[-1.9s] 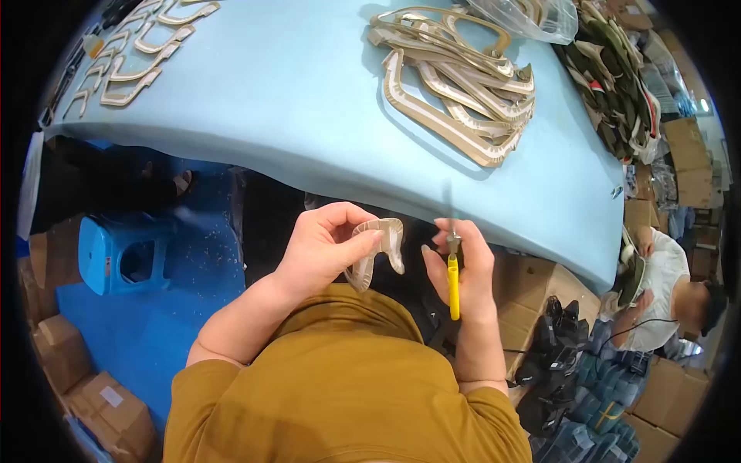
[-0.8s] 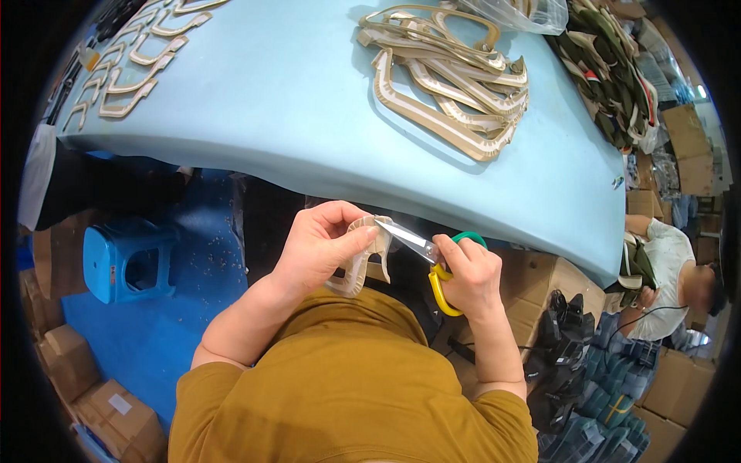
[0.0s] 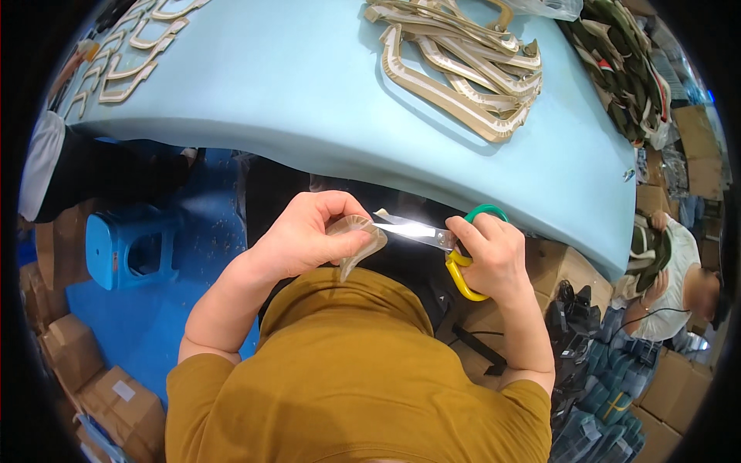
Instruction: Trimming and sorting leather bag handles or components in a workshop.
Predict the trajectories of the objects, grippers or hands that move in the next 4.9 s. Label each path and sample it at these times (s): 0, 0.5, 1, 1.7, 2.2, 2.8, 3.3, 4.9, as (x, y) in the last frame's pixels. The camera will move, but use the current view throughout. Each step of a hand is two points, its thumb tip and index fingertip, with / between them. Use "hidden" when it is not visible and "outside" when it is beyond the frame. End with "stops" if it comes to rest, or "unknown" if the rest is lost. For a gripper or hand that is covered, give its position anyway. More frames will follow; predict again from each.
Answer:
scissors with yellow and green handles: (448, 241) (450, 244) (452, 243) (457, 242) (442, 237) (395, 242) (439, 246) (444, 243)
folded beige leather handle: (361, 240) (364, 245) (365, 246) (372, 242) (394, 248) (372, 275) (410, 275) (381, 260)
left hand: (371, 237)/(368, 232) (374, 242)/(373, 238) (380, 249)/(378, 242) (386, 245)/(384, 241) (398, 229)/(397, 229) (350, 230)/(359, 224) (393, 244)/(380, 239) (361, 194)/(356, 212)
right hand: (459, 242)/(458, 230) (460, 238)/(461, 229) (466, 243)/(464, 229) (471, 238)/(470, 230) (405, 251)/(416, 210) (385, 261)/(388, 227) (431, 264)/(436, 237) (432, 263)/(442, 239)

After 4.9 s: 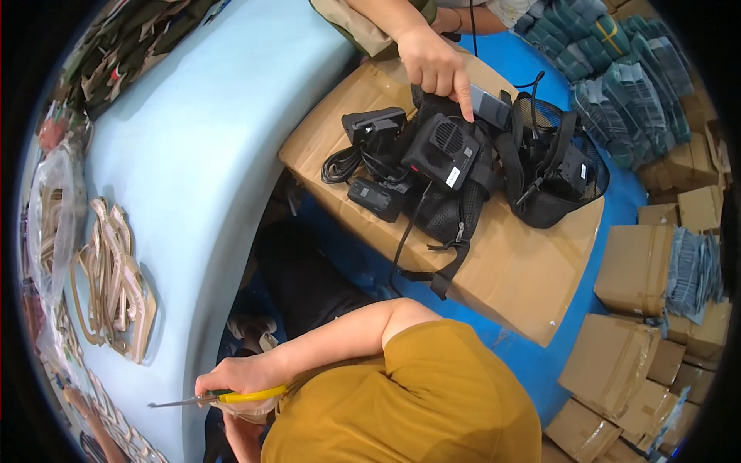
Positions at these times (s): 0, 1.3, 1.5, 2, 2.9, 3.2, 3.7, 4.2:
scissors with yellow and green handles: (215, 398) outside (222, 455) (222, 361) (212, 398) (212, 371) (227, 352) (225, 349)
folded beige leather handle: (248, 409) (241, 378) outside (210, 406) (218, 406) (232, 393) (262, 376) (251, 382)
left hand: (211, 396)/(233, 386) (212, 443)/(197, 431) (214, 451)/(197, 443) (215, 406)/(201, 401) (203, 409)/(203, 384) (219, 388)/(232, 385) (232, 375)/(238, 368) (215, 380)/(218, 372)
right hand: (226, 414)/(209, 405) outside outside/(223, 462) (226, 389)/(201, 376) (212, 405)/(199, 394) (217, 387)/(201, 371) (237, 377)/(217, 364) (235, 370)/(217, 360)

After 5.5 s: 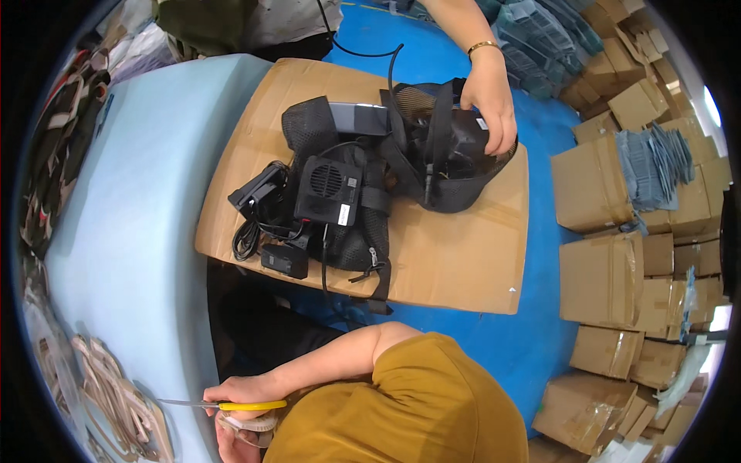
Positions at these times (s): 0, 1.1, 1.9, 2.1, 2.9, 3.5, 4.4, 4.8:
scissors with yellow and green handles: (218, 405) (244, 393) (237, 395) (234, 390) (229, 373) (231, 390) outside (237, 448)
folded beige leather handle: (250, 425) (257, 425) (247, 417) (244, 413) (235, 393) (239, 406) outside outside
left hand: (228, 430)/(227, 406) (237, 431)/(234, 423) (244, 420)/(239, 418) (246, 412)/(239, 409) (237, 395)/(235, 388) (233, 399)/(230, 394) outside/(249, 462) outside/(254, 462)
right hand: (228, 424)/(216, 414) (247, 407)/(237, 391) (246, 407)/(229, 389) (245, 403)/(232, 390) (233, 382)/(218, 363) (239, 398)/(225, 386) outside (257, 457)/(238, 455)

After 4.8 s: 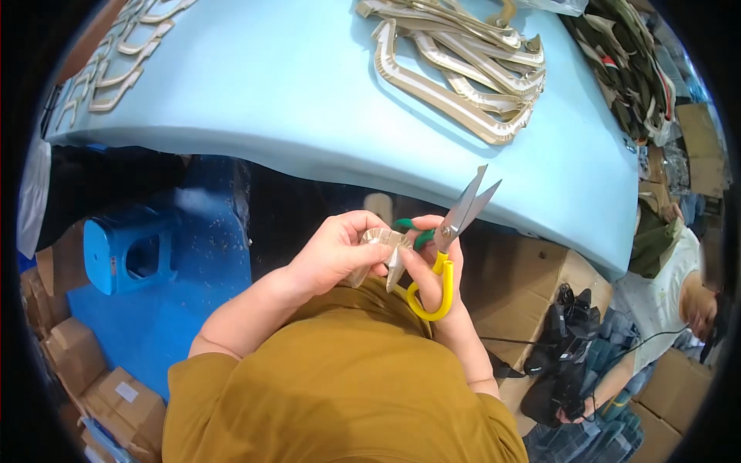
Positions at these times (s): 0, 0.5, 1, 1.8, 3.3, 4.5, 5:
scissors with yellow and green handles: (442, 243) (430, 250) (433, 262) (432, 274) (454, 273) (453, 272) (447, 259)
folded beige leather handle: (382, 249) (369, 225) (374, 230) (381, 239) (374, 273) (373, 270) (389, 262)
left hand: (389, 245)/(389, 241) (367, 221)/(371, 216) (374, 223)/(380, 218) (381, 236)/(386, 229) (379, 273)/(391, 242) (380, 276)/(394, 248) (394, 258)/(398, 248)
right hand: (405, 255)/(415, 227) (412, 254)/(424, 224) (436, 261)/(440, 246) (440, 273)/(439, 260) (469, 273)/(464, 256) (469, 272)/(465, 257) (414, 276)/(424, 237)

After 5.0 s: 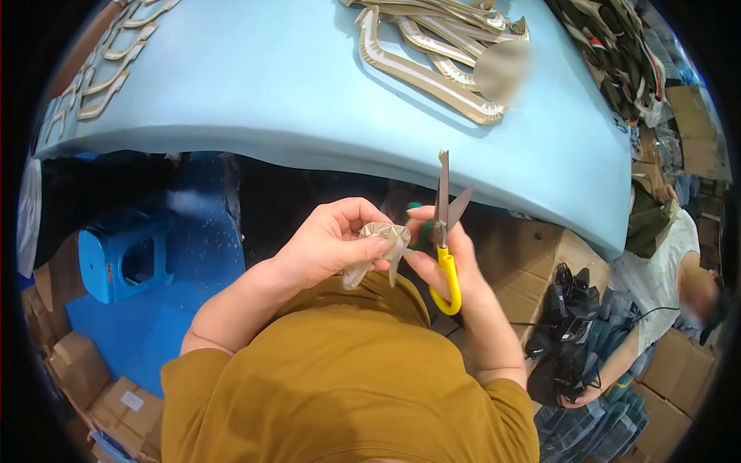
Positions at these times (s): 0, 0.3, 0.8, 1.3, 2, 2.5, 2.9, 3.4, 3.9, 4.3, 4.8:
scissors with yellow and green handles: (441, 240) (436, 233) (429, 230) (446, 218) (481, 212) (455, 235) (437, 242) (488, 247) (554, 184) (551, 154) (576, 120)
folded beige leather handle: (381, 245) (385, 244) (382, 233) (390, 234) (359, 222) (358, 153) (350, 151) (306, 153) (165, 314) (57, 183) (212, 14)
left hand: (386, 240)/(390, 230) (387, 227)/(382, 229) (393, 223)/(384, 229) (387, 284)/(403, 233) (375, 246)/(394, 234) (409, 176)/(411, 163) (402, 179)/(404, 167) (338, 161)/(339, 158) (159, 285)/(155, 294) (71, 188)/(65, 190) (220, 47)/(208, 28)
right hand: (408, 259)/(416, 218) (399, 248)/(403, 216) (398, 236)/(405, 209) (411, 237)/(417, 210) (453, 230)/(453, 192) (466, 268)/(429, 251) (440, 275)/(412, 256) (494, 285)/(462, 262) (551, 191)/(568, 180) (553, 167)/(564, 152) (569, 130)/(585, 112)

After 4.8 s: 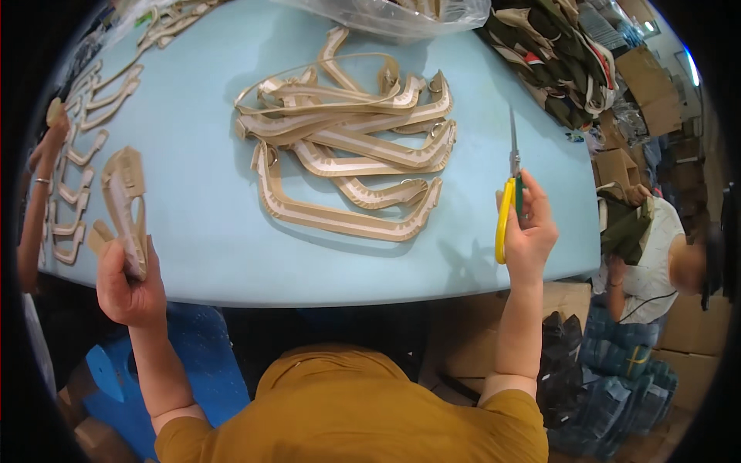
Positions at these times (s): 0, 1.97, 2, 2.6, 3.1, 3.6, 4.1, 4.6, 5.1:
scissors with yellow and green handles: (514, 179) (273, 19) stops
folded beige leather handle: (125, 214) (301, 19) (312, 38) (332, 72) (325, 41) (228, 118) (237, 322) (251, 363) (253, 349)
bunch of beige leather handles: (332, 112) (332, 112) (332, 112) (331, 115) (325, 101) (297, 129) (302, 305) (328, 338) (322, 337)
left hand: (146, 241)/(128, 234) (315, 15)/(308, 14) (323, 33)/(315, 30) (311, 86)/(312, 79) (294, 57)/(298, 51) (207, 161)/(215, 129) (253, 386)/(270, 340) (294, 407)/(295, 348) (296, 406)/(291, 348)
right hand: (505, 203)/(520, 175) (467, 184)/(467, 173) (467, 184)/(467, 174) (465, 188)/(463, 177) (463, 173)/(457, 163) (338, 111)/(315, 97) (341, 280)/(300, 249) (397, 293)/(358, 292) (374, 279)/(350, 285)

